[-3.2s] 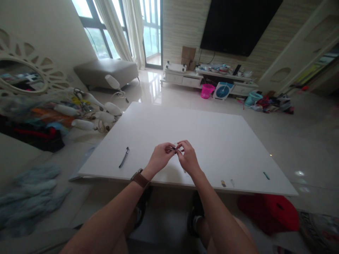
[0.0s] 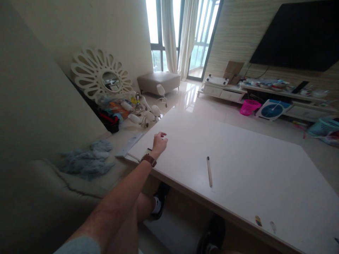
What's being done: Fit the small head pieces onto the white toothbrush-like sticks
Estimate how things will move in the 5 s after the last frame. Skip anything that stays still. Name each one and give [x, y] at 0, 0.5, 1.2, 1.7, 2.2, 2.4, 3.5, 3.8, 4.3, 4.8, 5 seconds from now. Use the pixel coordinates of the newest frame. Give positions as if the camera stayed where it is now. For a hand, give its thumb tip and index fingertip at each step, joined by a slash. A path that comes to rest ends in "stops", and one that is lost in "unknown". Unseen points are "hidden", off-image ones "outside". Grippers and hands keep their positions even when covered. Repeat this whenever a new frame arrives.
white toothbrush with dark bristles: [209, 171] [209, 171] [209, 171] [212, 170] [223, 164] [226, 156] [233, 161] [248, 159] [243, 163] [239, 162] [236, 163]
dark razor cartridge head: hidden hidden [224, 161] [220, 165] [235, 167] [231, 166] [227, 173] [233, 180] [223, 159] [221, 157] [220, 156]
left hand: [165, 140]/[165, 136] [185, 146]/[187, 143] [214, 163]/[216, 163] [214, 177]/[210, 181] [221, 169]/[220, 173] [222, 163]/[221, 166] [231, 182]/[232, 176] [233, 180]/[228, 174] [225, 160]/[216, 158] [223, 157]/[215, 155] [223, 157]/[215, 153]

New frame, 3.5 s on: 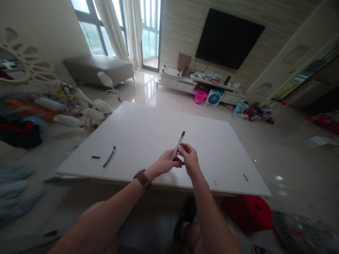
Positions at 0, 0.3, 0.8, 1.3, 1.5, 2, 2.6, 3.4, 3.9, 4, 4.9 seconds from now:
white toothbrush with dark bristles: [178, 146] [189, 142] [186, 146] [184, 146] [182, 147] [184, 146] [182, 148] [181, 148] [183, 146] [181, 147] [185, 148]
dark razor cartridge head: [179, 157] [183, 163] [174, 146] [172, 145] [171, 145] [173, 144] [172, 144] [174, 147] [172, 144] stops
left hand: [182, 164]/[182, 159] [183, 162]/[179, 158] [175, 146]/[169, 147] [173, 144]/[167, 144] [173, 145]/[167, 143] [173, 145]/[168, 142] [173, 142]/[167, 141] [176, 149]/[172, 144] [173, 144]/[171, 142] [174, 145]/[171, 142] [174, 148]/[168, 142]
right hand: [178, 147]/[178, 145] [191, 139]/[189, 141] [189, 143]/[184, 148] [183, 145]/[182, 151] [182, 146]/[181, 152] [183, 144]/[182, 151] [181, 146]/[181, 153] [177, 149]/[176, 151] [183, 144]/[181, 151] [180, 146]/[179, 152] [183, 146]/[182, 152]

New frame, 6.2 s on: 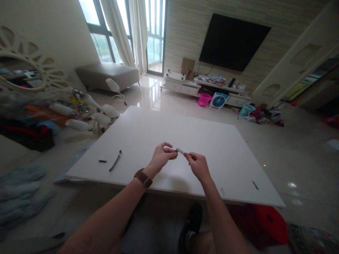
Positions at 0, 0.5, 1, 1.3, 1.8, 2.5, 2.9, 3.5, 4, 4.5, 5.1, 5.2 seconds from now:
white toothbrush with dark bristles: [186, 155] [191, 151] [185, 155] [185, 155] [186, 154] [182, 159] [180, 164] [184, 157] [185, 154] [186, 152] [203, 157] [203, 157]
dark razor cartridge head: [176, 152] [177, 152] [177, 152] [178, 152] [177, 153] [173, 149] [173, 148] [172, 146] [175, 149] stops
left hand: [180, 154]/[172, 148] [180, 153]/[173, 148] [180, 153]/[173, 148] [181, 154]/[174, 148] [180, 152]/[173, 148] [175, 148]/[172, 147] [174, 145]/[171, 145] [173, 146]/[169, 144] [177, 150]/[173, 146] [179, 152]/[174, 148] stops
right hand: [187, 153]/[186, 159] [189, 151]/[187, 156] [186, 153]/[185, 159] [186, 153]/[185, 159] [185, 154]/[184, 159] [180, 157]/[179, 162] [178, 162]/[180, 168] [183, 157]/[183, 161] [184, 153]/[183, 158] [186, 151]/[185, 157] [197, 157]/[201, 140] [198, 157]/[202, 141]

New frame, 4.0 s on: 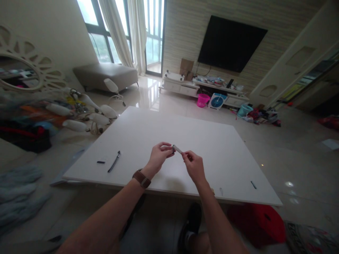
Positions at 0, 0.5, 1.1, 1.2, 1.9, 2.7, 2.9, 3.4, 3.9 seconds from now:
white toothbrush with dark bristles: [183, 154] [184, 152] [201, 157] [202, 156] [199, 156] [200, 158] [201, 157] [201, 158] [190, 151]
right hand: [182, 153]/[181, 158] [184, 151]/[184, 157] [195, 156]/[199, 140] [196, 156]/[201, 141] [193, 155]/[196, 156] [194, 156]/[198, 157] [195, 156]/[199, 156] [196, 153]/[201, 157] [185, 153]/[186, 152]

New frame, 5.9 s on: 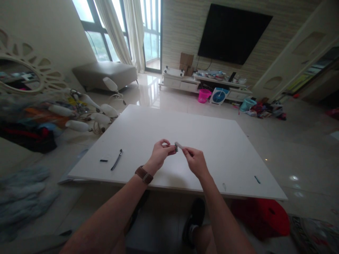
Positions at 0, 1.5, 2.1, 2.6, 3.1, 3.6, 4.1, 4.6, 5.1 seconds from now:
left hand: [178, 146]/[169, 145] [178, 146]/[169, 146] [176, 146]/[169, 145] [175, 145]/[168, 145] [180, 150]/[179, 148] [183, 151]/[181, 152] [176, 146]/[176, 148] [175, 148]/[176, 150] [175, 145]/[176, 147]
right hand: [185, 148]/[181, 149] [187, 149]/[184, 151] [185, 152]/[184, 155] [182, 155]/[182, 161] [180, 154]/[179, 151] [182, 148]/[182, 152] [188, 146]/[187, 150] [180, 150]/[180, 156] [184, 148]/[183, 154]

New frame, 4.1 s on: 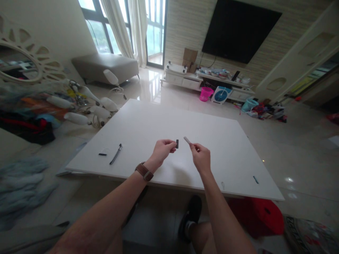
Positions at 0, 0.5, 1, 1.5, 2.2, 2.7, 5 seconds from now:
white toothbrush with dark bristles: [192, 145] [184, 149] [186, 147] [183, 148] [184, 148] [186, 148] [193, 147]
right hand: [190, 144]/[189, 148] [181, 148]/[180, 153] [186, 145]/[184, 152] [182, 146]/[181, 154] [183, 146]/[180, 152] [184, 145]/[183, 149] [183, 147]/[183, 146]

